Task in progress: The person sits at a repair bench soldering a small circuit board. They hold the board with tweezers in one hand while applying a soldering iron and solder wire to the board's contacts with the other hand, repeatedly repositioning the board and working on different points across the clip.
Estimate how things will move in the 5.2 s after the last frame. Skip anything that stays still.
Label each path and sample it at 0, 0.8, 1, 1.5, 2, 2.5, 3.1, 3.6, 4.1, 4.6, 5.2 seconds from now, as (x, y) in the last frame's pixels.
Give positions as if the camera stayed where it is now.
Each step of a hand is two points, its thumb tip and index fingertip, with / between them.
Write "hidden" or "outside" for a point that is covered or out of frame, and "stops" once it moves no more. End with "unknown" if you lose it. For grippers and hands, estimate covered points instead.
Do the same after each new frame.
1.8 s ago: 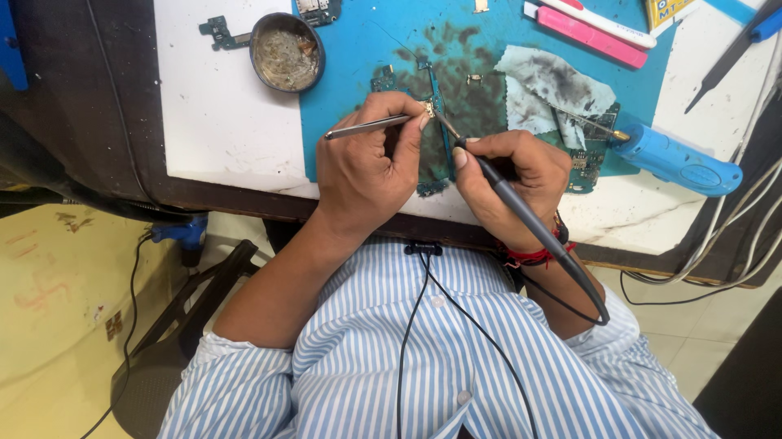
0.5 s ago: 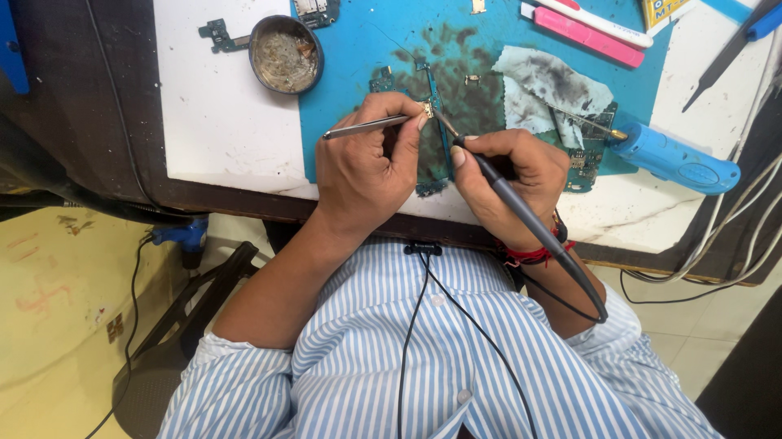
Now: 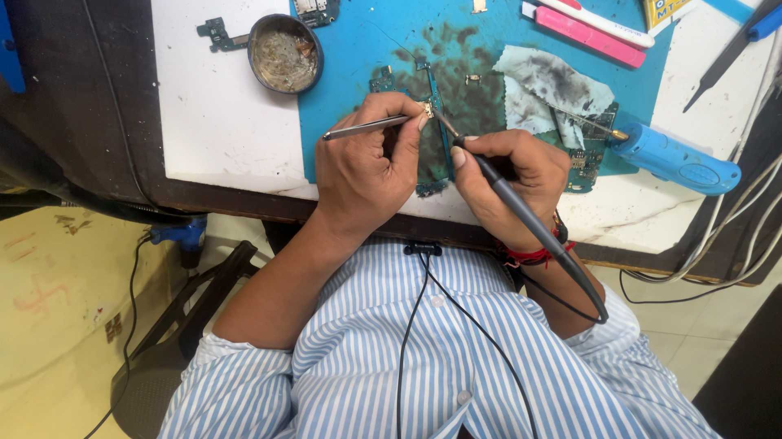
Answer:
metal tweezers: (369, 126) (362, 42) (369, 12) outside outside outside (357, 22) (269, 79) (237, 33) outside outside
dark grey soldering iron: (502, 189) (511, 118) (521, 95) (556, 49) outside outside (531, 100) (423, 112) (412, 52) outside outside
L-shaped teal circuit board: (429, 110) (428, 22) outside outside outside outside (431, 7) (366, 61) (388, 2) outside outside
left hand: (423, 112)/(416, 109) (421, 26)/(414, 17) (426, 0)/outside outside outside outside (417, 10)/(410, 3) (334, 82)/(316, 71) (298, 6)/outside outside outside
right hand: (463, 148)/(476, 142) (466, 73)/(483, 65) (472, 54)/(489, 48) (496, 11)/outside outside outside (485, 43)/(495, 19) (407, 91)/(391, 57) (363, 34)/outside outside outside

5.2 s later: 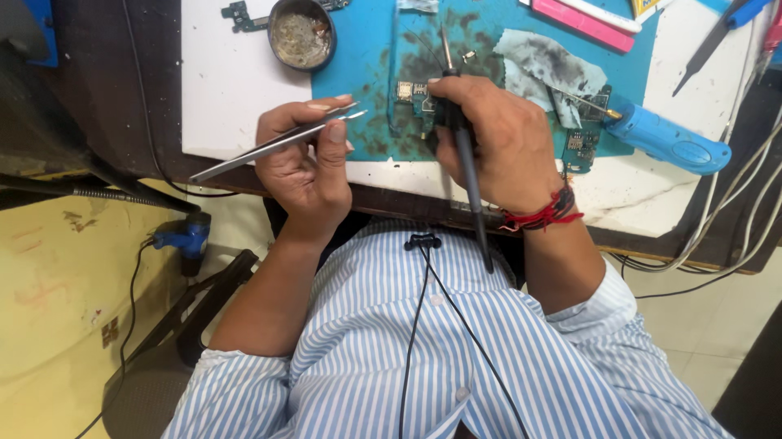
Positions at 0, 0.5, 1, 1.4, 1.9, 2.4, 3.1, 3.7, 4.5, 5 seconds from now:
metal tweezers: (279, 143) (318, 127) (334, 147) (348, 141) (352, 130) (349, 126) (346, 126) (340, 137) (332, 174) (334, 187)
dark grey soldering iron: (464, 144) (464, 134) (498, 193) (489, 196) (488, 185) (488, 179) (488, 180) (481, 192) (463, 223) (459, 236)
L-shaped teal circuit board: (417, 96) (419, 106) (421, 127) (424, 117) (424, 108) (423, 100) (420, 100) (414, 112) (403, 152) (402, 166)
left hand: (339, 125)/(319, 115) (378, 110)/(364, 103) (391, 130)/(382, 123) (401, 126)/(392, 121) (402, 115)/(393, 112) (401, 112)/(392, 106) (397, 110)/(388, 107) (393, 123)/(383, 119) (382, 162)/(373, 158) (381, 174)/(373, 171)
right hand: (446, 133)/(438, 86) (434, 127)/(440, 74) (461, 159)/(470, 145) (445, 163)/(462, 155) (443, 150)/(457, 142) (443, 145)/(455, 137) (441, 143)/(457, 137) (435, 158)/(450, 152) (422, 189)/(433, 185) (420, 201)/(432, 196)

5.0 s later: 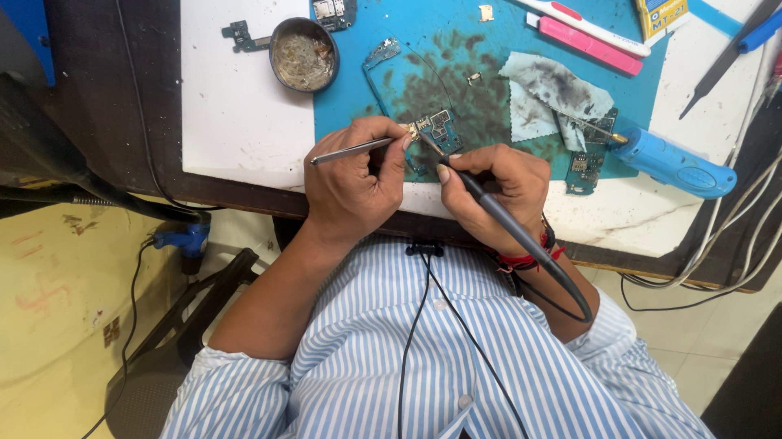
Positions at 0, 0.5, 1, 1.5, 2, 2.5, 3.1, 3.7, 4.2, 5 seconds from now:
metal tweezers: (356, 149) (356, 155) (357, 155) (360, 159) (358, 157) (361, 164) (361, 163) (390, 185) (394, 188) (398, 189)
dark grey soldering iron: (487, 204) (487, 209) (487, 209) (488, 211) (488, 209) (488, 216) (495, 220) (521, 234) stops
L-shaped teal circuit board: (429, 126) (428, 131) (430, 131) (432, 135) (431, 134) (434, 141) (434, 141) (459, 163) (462, 166) (466, 166)
left hand: (406, 136)/(397, 131) (405, 141)/(396, 137) (407, 143)/(398, 138) (409, 146)/(401, 142) (410, 145)/(402, 141) (411, 149)/(403, 146) (412, 152)/(404, 148) (435, 172)/(428, 169) (439, 175)/(431, 173) (444, 174)/(436, 171)
right hand: (446, 167)/(459, 161) (445, 174)/(457, 166) (446, 173)/(460, 166) (448, 177)/(459, 170) (447, 174)/(459, 167) (446, 181)/(460, 174) (458, 181)/(473, 172) (475, 191)/(489, 194) (475, 195)/(489, 197) (479, 197)/(493, 198)

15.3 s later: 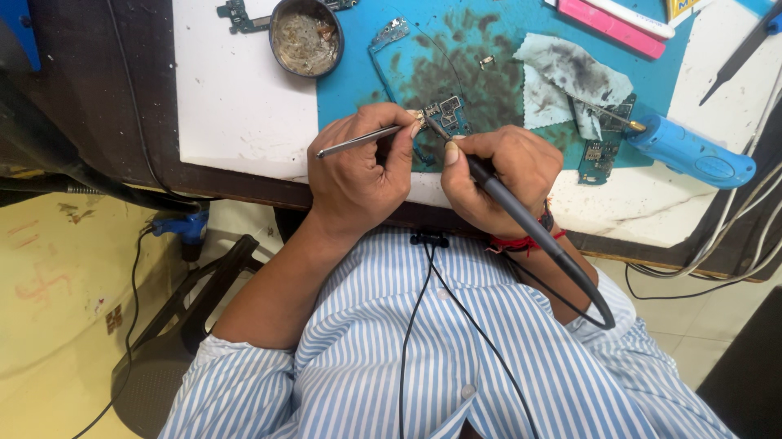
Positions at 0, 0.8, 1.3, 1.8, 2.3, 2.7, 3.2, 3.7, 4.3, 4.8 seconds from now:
metal tweezers: (362, 139) (361, 146) (361, 153) (360, 157) (360, 162) (353, 164) stops
dark grey soldering iron: (497, 191) (493, 198) (491, 203) (489, 207) (488, 211) stops
L-shaped teal circuit board: (439, 113) (436, 120) (436, 128) (435, 132) (434, 137) stops
left hand: (414, 124)/(405, 120) (413, 131)/(402, 127) (413, 138)/(402, 134) (410, 143)/(402, 139) (410, 149)/(401, 145) stops
right hand: (452, 148)/(466, 149) (449, 154)/(463, 154) (448, 161)/(464, 162) (446, 164)/(461, 164) (444, 169)/(458, 167) (449, 172)/(463, 172) (443, 173)/(456, 171) (441, 171)/(455, 171) (443, 172)/(457, 173) (446, 174)/(461, 177)

